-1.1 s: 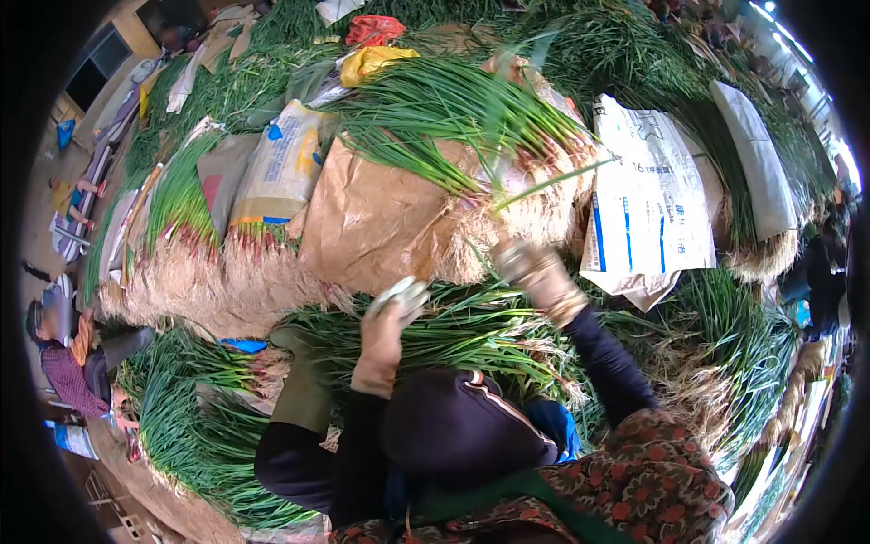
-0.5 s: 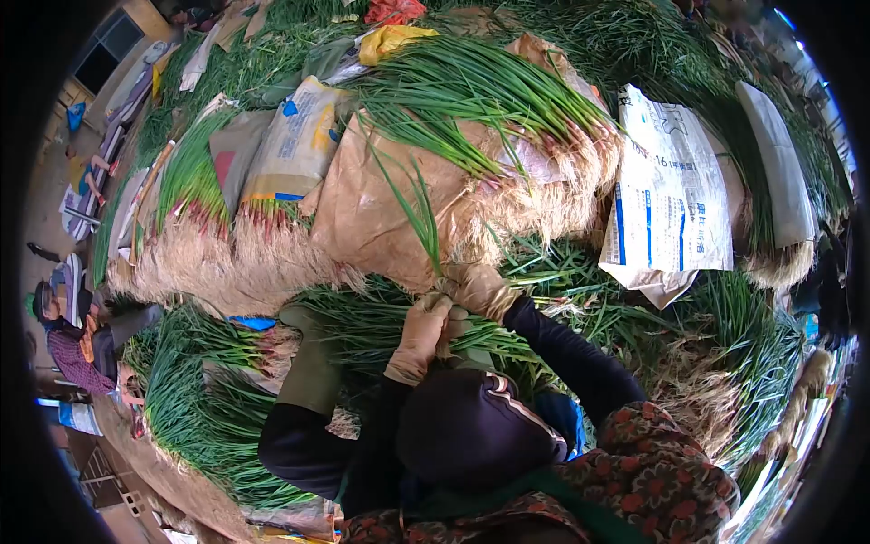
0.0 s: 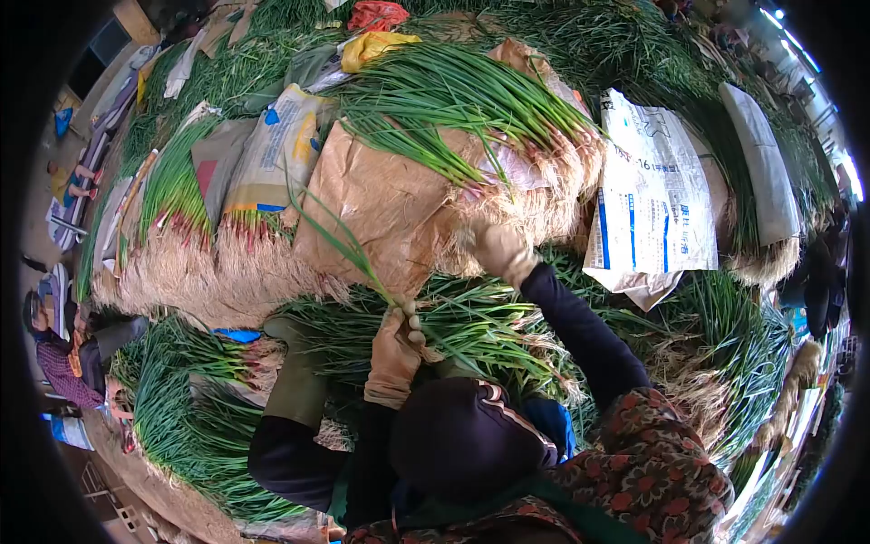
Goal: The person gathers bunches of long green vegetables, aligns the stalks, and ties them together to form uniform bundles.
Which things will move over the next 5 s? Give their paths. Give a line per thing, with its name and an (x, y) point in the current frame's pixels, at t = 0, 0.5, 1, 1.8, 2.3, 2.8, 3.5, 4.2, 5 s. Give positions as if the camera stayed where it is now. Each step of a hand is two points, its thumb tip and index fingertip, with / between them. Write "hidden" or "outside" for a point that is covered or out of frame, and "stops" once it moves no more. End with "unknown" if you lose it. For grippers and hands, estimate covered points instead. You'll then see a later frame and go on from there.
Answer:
single green onion stalk: (357, 258) (345, 258) (348, 239) hidden hidden hidden hidden hidden hidden
bunch of green onions: (421, 150) (421, 150) (426, 146) (403, 248) (397, 256) (390, 261) (395, 273) stops
left hand: (394, 307)/(403, 300) (401, 308)/(408, 305) (404, 293)/(414, 280) (426, 313)/(426, 307) (414, 318)/(423, 317) (419, 319)/(425, 319) (416, 327)/(426, 327) (410, 324)/(421, 325) (406, 329)/(420, 328)
right hand: (460, 252)/(462, 234) (586, 379)/(586, 374) (486, 189)/(484, 181) (419, 275)/(430, 273) (415, 276)/(412, 283) (413, 288)/(414, 290) (429, 291)/(425, 296) (410, 293)/(407, 289) (414, 301)/(407, 304)

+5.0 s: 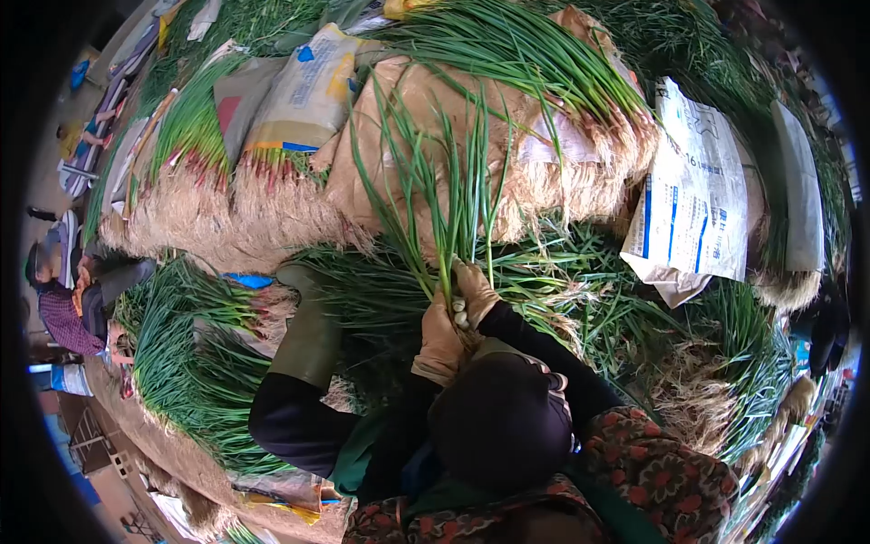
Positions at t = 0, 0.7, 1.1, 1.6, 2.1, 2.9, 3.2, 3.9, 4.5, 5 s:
bunch of green onions: (438, 231) (429, 224) (421, 234) (406, 246) (389, 241) (349, 206) (413, 212) (404, 208) (407, 210) (412, 216)
bunch of green onions: (511, 73) (511, 73) (511, 73) (511, 73) (511, 73) (511, 73) (511, 73) (511, 73) (481, 105) (433, 185)
few thin green onion stalks: hidden hidden (482, 194) (473, 204) (524, 200) (491, 279) hidden hidden hidden hidden
left hand: (437, 292)/(452, 292) (442, 290)/(441, 282) (418, 284)/(443, 275) (448, 294)/(449, 293) (428, 275)/(427, 271) (377, 231)/(396, 209) (452, 244)/(463, 227) (451, 237)/(463, 232) (448, 247)/(463, 236) (456, 263)/(466, 265)
right hand: (446, 262)/(438, 264) (425, 253)/(437, 243) (489, 230)/(486, 232) (455, 263)/(463, 262) (506, 229)/(498, 236) (504, 308)/(502, 289) (542, 195)/(546, 193) (493, 253)/(476, 238) (528, 178)/(527, 159) (483, 311)/(475, 286)

